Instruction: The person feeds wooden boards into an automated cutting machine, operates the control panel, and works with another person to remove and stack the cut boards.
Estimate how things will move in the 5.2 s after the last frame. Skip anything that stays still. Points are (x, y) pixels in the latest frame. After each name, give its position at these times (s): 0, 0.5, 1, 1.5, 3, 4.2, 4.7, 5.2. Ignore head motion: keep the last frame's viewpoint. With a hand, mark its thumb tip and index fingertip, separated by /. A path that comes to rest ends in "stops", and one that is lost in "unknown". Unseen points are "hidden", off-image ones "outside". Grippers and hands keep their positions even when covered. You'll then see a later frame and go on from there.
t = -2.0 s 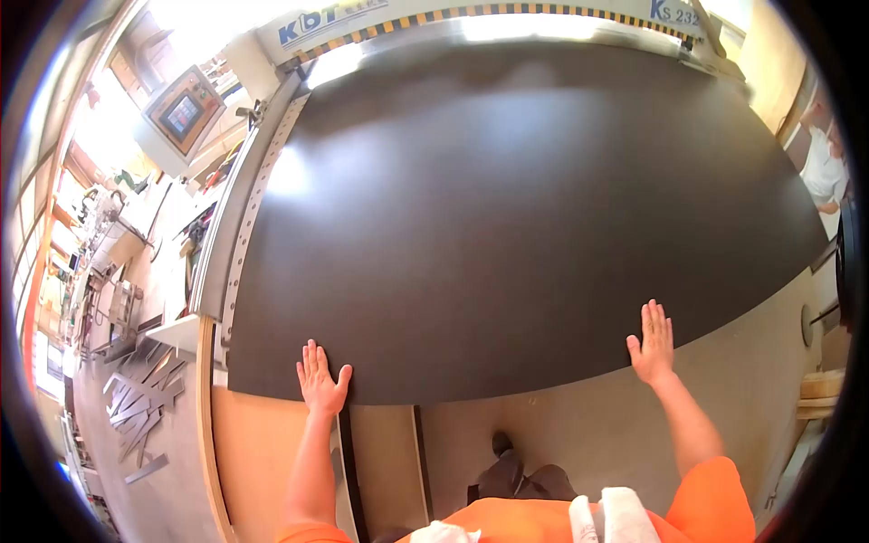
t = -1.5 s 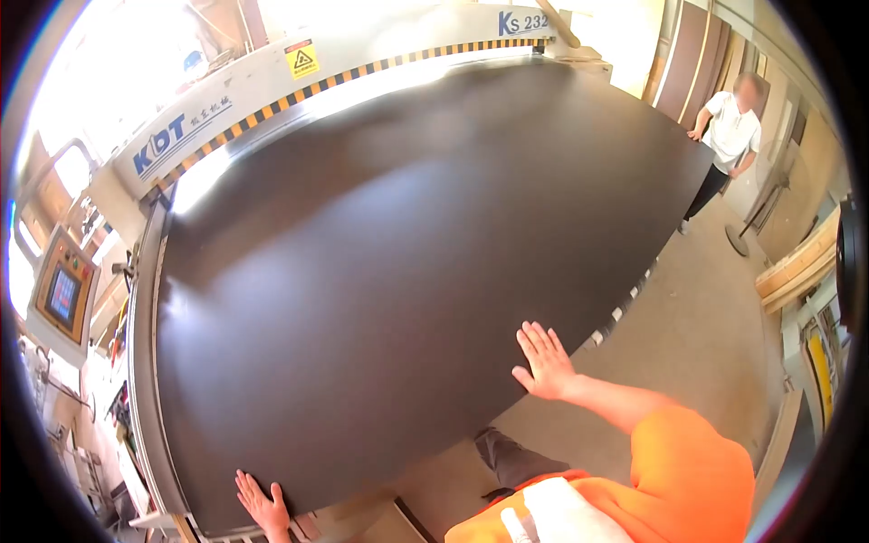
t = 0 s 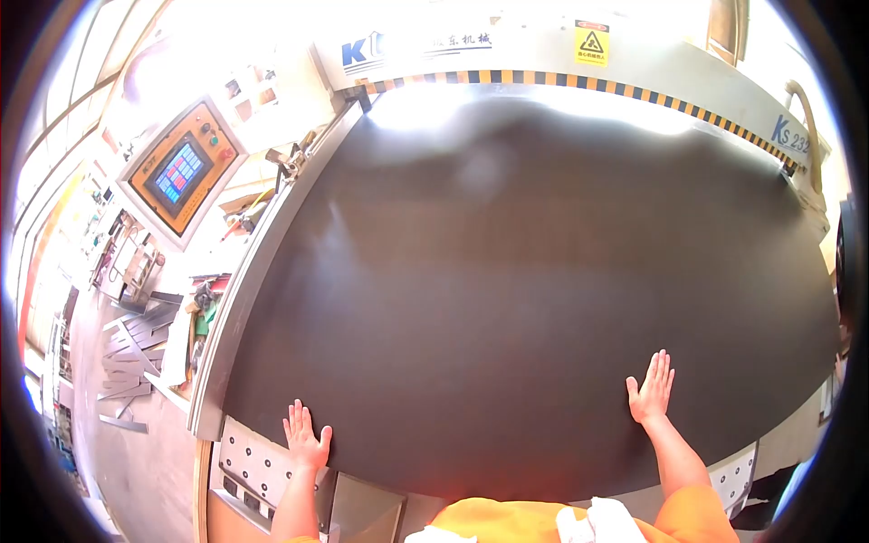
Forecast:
large black wooden board: (513, 274) (509, 269) (502, 276) (393, 265) (449, 201) hidden hidden (361, 232)
left hand: (328, 430)/(303, 407) (332, 415)/(307, 393) (331, 414)/(307, 393) (327, 413)/(305, 393) (224, 175)/(216, 158) (225, 161)/(215, 145) (226, 164)/(219, 148) (219, 172)/(211, 166)
right hand: (632, 381)/(660, 354) (632, 366)/(659, 340) (632, 364)/(658, 337) (462, 307)/(480, 272) (455, 302)/(478, 270) unknown

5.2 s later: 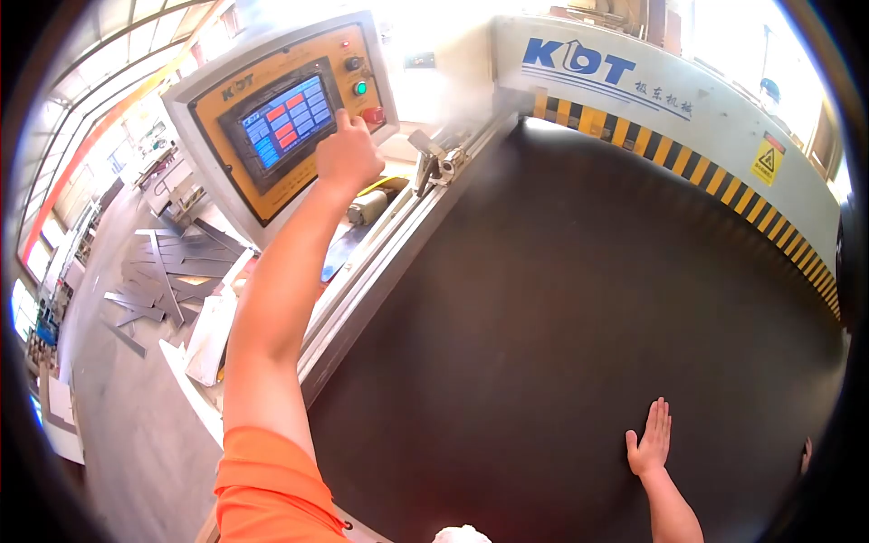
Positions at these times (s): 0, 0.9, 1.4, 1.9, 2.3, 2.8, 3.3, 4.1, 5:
left hand: (368, 146)/(355, 129) (351, 174)/(344, 143) (498, 384)/(512, 357) (605, 505)/(612, 476) (613, 510)/(622, 483) stops

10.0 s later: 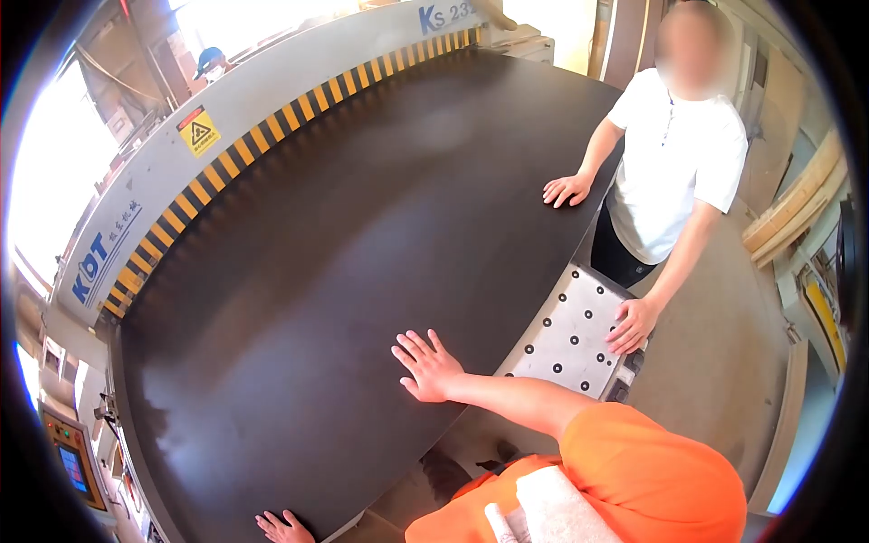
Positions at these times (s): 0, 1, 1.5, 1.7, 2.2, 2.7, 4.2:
large black wooden board: (353, 265) (351, 273) (316, 310) (290, 314) (272, 303) (273, 292) (250, 265)
left hand: (285, 511)/(265, 513) (289, 513)/(266, 513) (280, 501)/(257, 501) (266, 483)/(246, 484) (234, 433)/(216, 434) (208, 389)/(194, 391) (188, 331)/(183, 335)
right hand: (405, 378)/(398, 345) (471, 325)/(475, 293) (472, 310)/(471, 282) (457, 297)/(455, 272) (403, 260)/(405, 243) (358, 225)/(362, 211) (319, 197)/(325, 185)

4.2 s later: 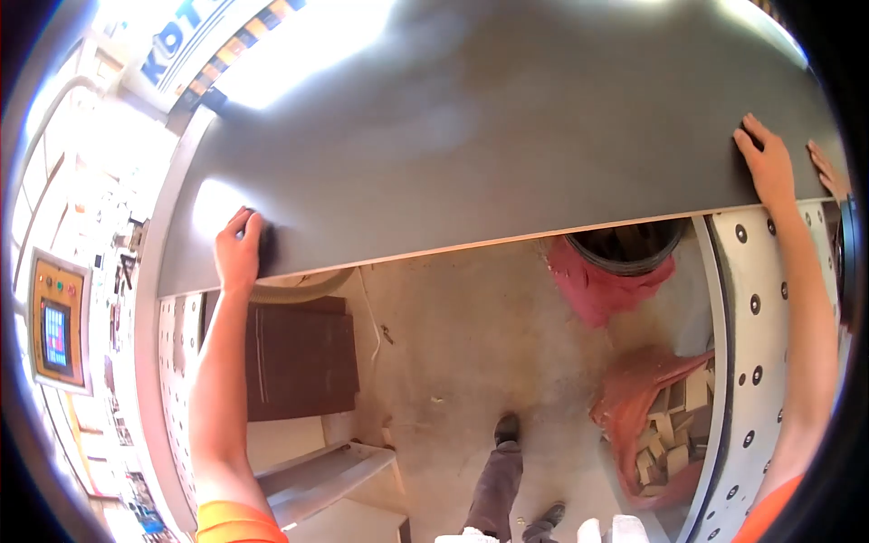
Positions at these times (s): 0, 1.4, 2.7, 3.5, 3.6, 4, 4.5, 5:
large black wooden board: (475, 115) (257, 158) (333, 87) stops
left hand: (256, 217)/(248, 213) (79, 290)/(73, 282) (218, 419)/(215, 408) (202, 381)/(184, 357) stops
right hand: (742, 133)/(749, 119) (334, 197)/(346, 176) (313, 211)/(323, 186) (321, 213)/(331, 175) (393, 177)/(408, 127) (456, 155)/(480, 98) (454, 156)/(471, 98) unknown

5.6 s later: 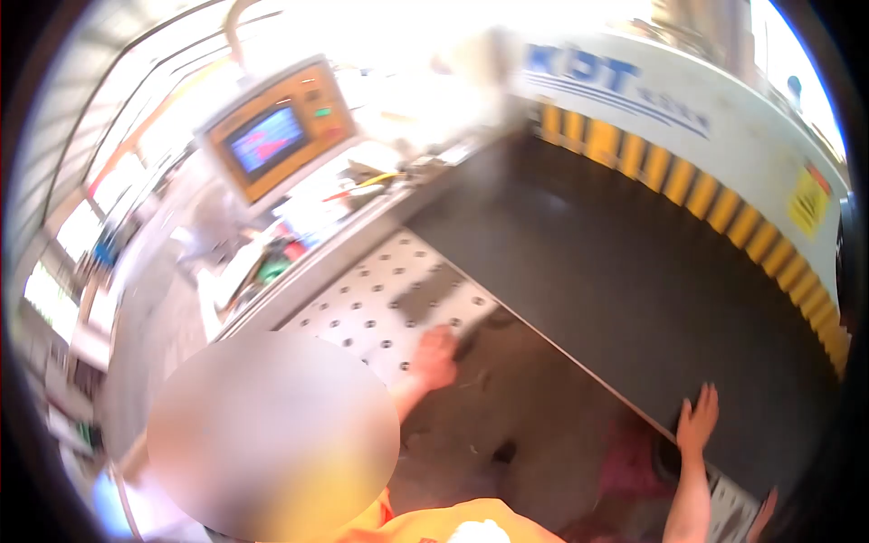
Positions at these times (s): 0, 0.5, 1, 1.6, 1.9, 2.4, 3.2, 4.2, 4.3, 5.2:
left hand: (450, 362)/(452, 336) (450, 362)/(449, 334) (452, 364)/(452, 334) (456, 369)/(455, 337) (455, 370)/(454, 338) (454, 370)/(454, 337) (455, 370)/(455, 336) (455, 370)/(456, 337) (455, 370)/(456, 336) (547, 456)/(561, 430)

